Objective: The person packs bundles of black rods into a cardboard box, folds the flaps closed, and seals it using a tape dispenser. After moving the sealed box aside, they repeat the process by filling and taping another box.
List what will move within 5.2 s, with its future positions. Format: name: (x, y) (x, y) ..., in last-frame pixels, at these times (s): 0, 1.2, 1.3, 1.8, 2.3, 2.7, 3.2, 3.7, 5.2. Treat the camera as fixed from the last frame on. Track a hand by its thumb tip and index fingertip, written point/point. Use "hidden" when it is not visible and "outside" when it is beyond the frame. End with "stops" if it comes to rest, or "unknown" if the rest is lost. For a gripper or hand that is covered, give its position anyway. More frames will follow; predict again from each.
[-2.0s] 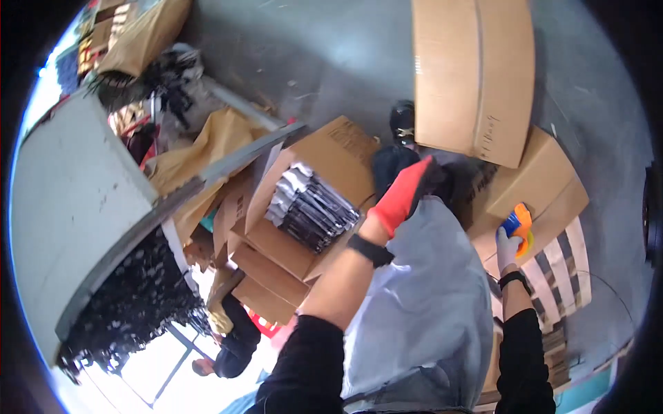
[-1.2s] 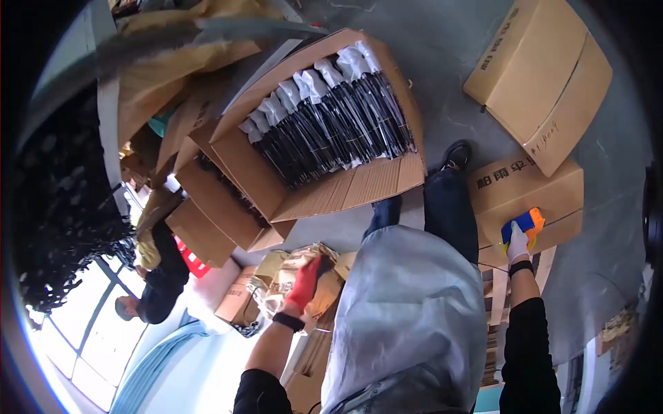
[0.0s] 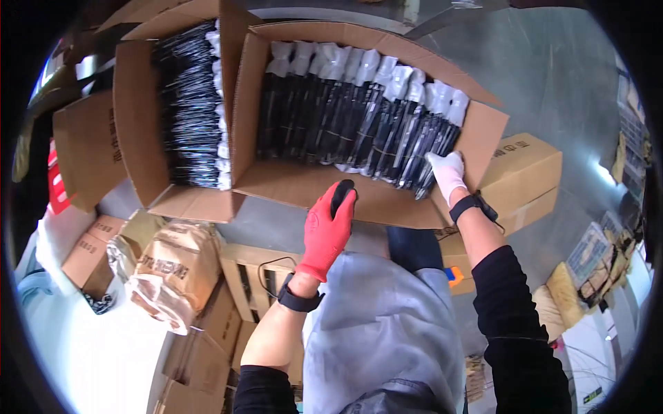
bundle of black rods with white wrap: (441, 143) (382, 148) (379, 156) (401, 157) (387, 162) (395, 214) (380, 227) (375, 223) (449, 137)
left hand: (354, 193)/(352, 184) (402, 146)/(384, 124) (400, 147)/(385, 133) (420, 149)/(412, 141) (391, 134)/(391, 138) (395, 186)/(410, 190) (366, 204)/(382, 195) (389, 215)/(383, 198) (457, 146)/(434, 120)
right hand: (429, 153)/(447, 154) (413, 170)/(404, 149) (421, 175)/(409, 156) (416, 189)/(406, 177) (416, 148)/(426, 147) (431, 138)/(433, 139) (396, 244)/(393, 227) (395, 259)/(392, 241) (490, 99)/(492, 95)

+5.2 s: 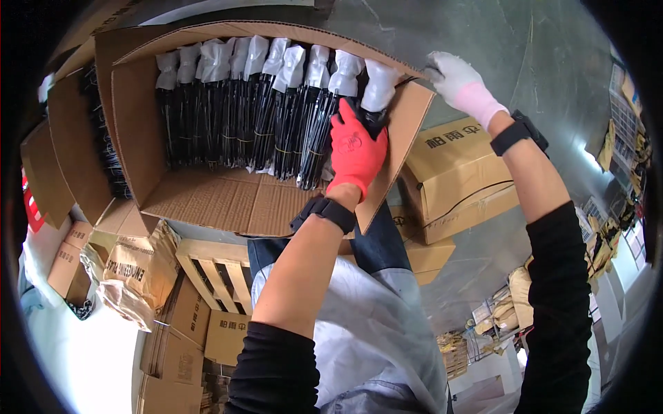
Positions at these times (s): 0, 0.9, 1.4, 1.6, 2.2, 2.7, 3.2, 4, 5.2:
bundle of black rods with white wrap: (365, 124) (369, 120) (366, 120) (368, 126) (368, 126) (368, 126) (368, 126) (370, 124) (335, 120)
left hand: (380, 133)/(347, 104) (379, 135)/(356, 104) (372, 139)/(356, 109) (363, 95)/(348, 76) (345, 69)/(339, 57) (347, 76)/(341, 59) (333, 68)/(327, 58) (362, 175)/(350, 162) (311, 148)/(310, 111)
right hand: (426, 71)/(431, 66) (419, 90)/(421, 67) (414, 84)/(417, 62) (417, 81)/(424, 77) (411, 82)/(416, 81) (412, 81)/(415, 80) (410, 82)/(414, 79) (419, 81)/(423, 62) (329, 161)/(326, 120)

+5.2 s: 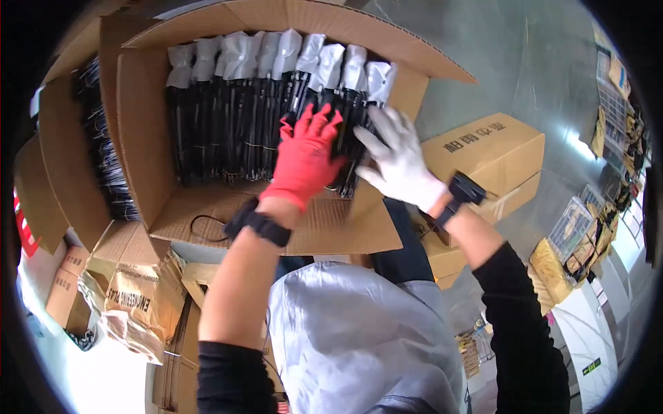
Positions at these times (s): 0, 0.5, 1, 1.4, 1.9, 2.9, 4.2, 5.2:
cardboard box of rod bundles: (280, 124) (260, 128) (258, 135) (263, 127) (267, 132) (274, 124) (287, 128) (283, 136)
left hand: (338, 157)/(336, 116) (314, 177)/(312, 143) (132, 158)/(96, 144) (221, 121)/(176, 98) (225, 89)/(177, 83) (220, 109)/(176, 105) (170, 97)/(176, 99) (270, 307)/(271, 285)
right hand: (361, 168)/(360, 124) (317, 147)/(307, 102) (318, 158)/(298, 136) (323, 157)/(301, 133) (330, 167)/(307, 142) (323, 161)/(302, 138) (253, 162)/(231, 144) (260, 117)/(241, 128)

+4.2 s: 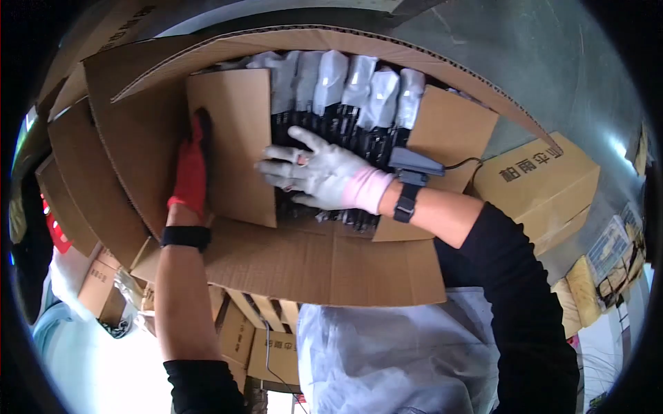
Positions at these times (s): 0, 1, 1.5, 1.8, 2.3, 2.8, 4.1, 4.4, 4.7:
cardboard box of rod bundles: (331, 155) (327, 175) (328, 179) (319, 169) (358, 134) (367, 131) (384, 149) (377, 146) (371, 160)
left hand: (197, 121)/(206, 117) (305, 335)/(308, 317) (339, 257)/(336, 237) (377, 236)/(366, 224) (389, 199)/(372, 176) (326, 172)/(317, 135) (346, 44)/(341, 27) (316, 64)/(308, 62) (285, 100)/(277, 93)
right hand: (294, 195)/(269, 174) (300, 153)/(279, 161) (311, 139)/(285, 145) (314, 157)/(282, 153) (397, 203)/(400, 160) (374, 176)/(389, 136) (397, 182)/(406, 160) (399, 186)/(406, 165) (391, 191)/(387, 169)

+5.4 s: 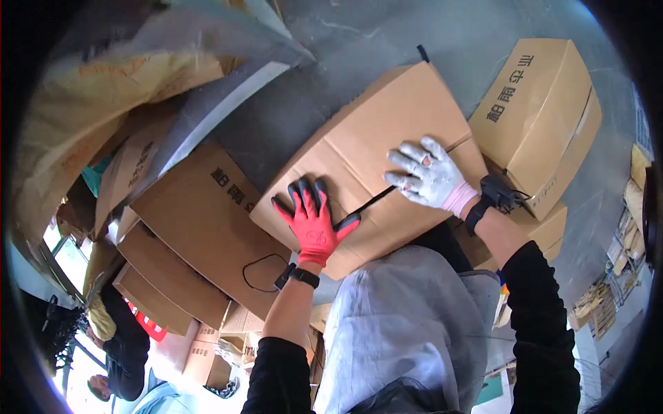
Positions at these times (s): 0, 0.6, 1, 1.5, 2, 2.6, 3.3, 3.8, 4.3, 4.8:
cardboard box of rod bundles: (371, 171) (383, 169) (387, 162) (390, 159) (393, 157) (385, 161) (376, 169) (376, 152) (408, 156) (391, 140)
left hand: (356, 218)/(320, 184) (319, 141)/(308, 137) (397, 213)/(351, 153) unknown
right hand: (407, 185)/(391, 175) (410, 188)/(397, 181) (414, 189)/(403, 181) (502, 221)/(488, 217) (489, 168)/(466, 156) (402, 160)/(390, 128) (407, 160)/(392, 146) (405, 159)/(393, 146) (431, 181)/(427, 164) (495, 278)/(505, 283)

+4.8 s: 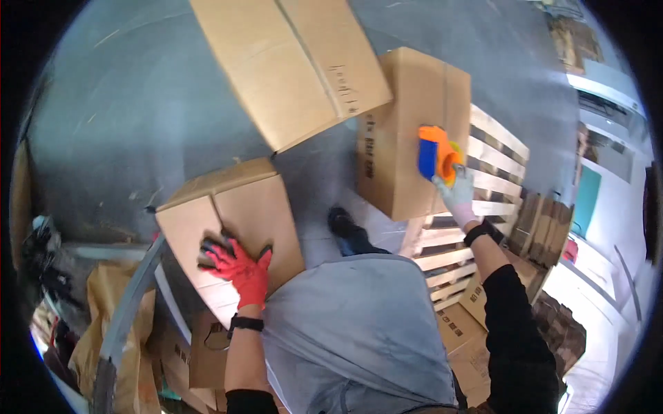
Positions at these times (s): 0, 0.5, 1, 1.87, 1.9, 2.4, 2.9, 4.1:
cardboard box of rod bundles: (230, 233) (233, 247) (241, 238) (247, 235) stops
orange and blue tape dispenser: (438, 155) (442, 151) (430, 171) (430, 209) (430, 209) (356, 241) (301, 276) (350, 261)
left hand: (267, 250)/(228, 238) (224, 161)/(201, 143) (252, 186)/(231, 171) (235, 148)/(221, 150) (218, 142)/(203, 146) (156, 170)/(157, 181) (206, 275)/(237, 254) (187, 274)/(190, 267)
right hand: (440, 176)/(457, 165) (435, 164)/(442, 158) (442, 183)/(430, 174) (440, 228)/(430, 209) (444, 226)/(434, 208) (372, 275)/(359, 240) (327, 307)/(311, 277) (360, 276)/(356, 261)

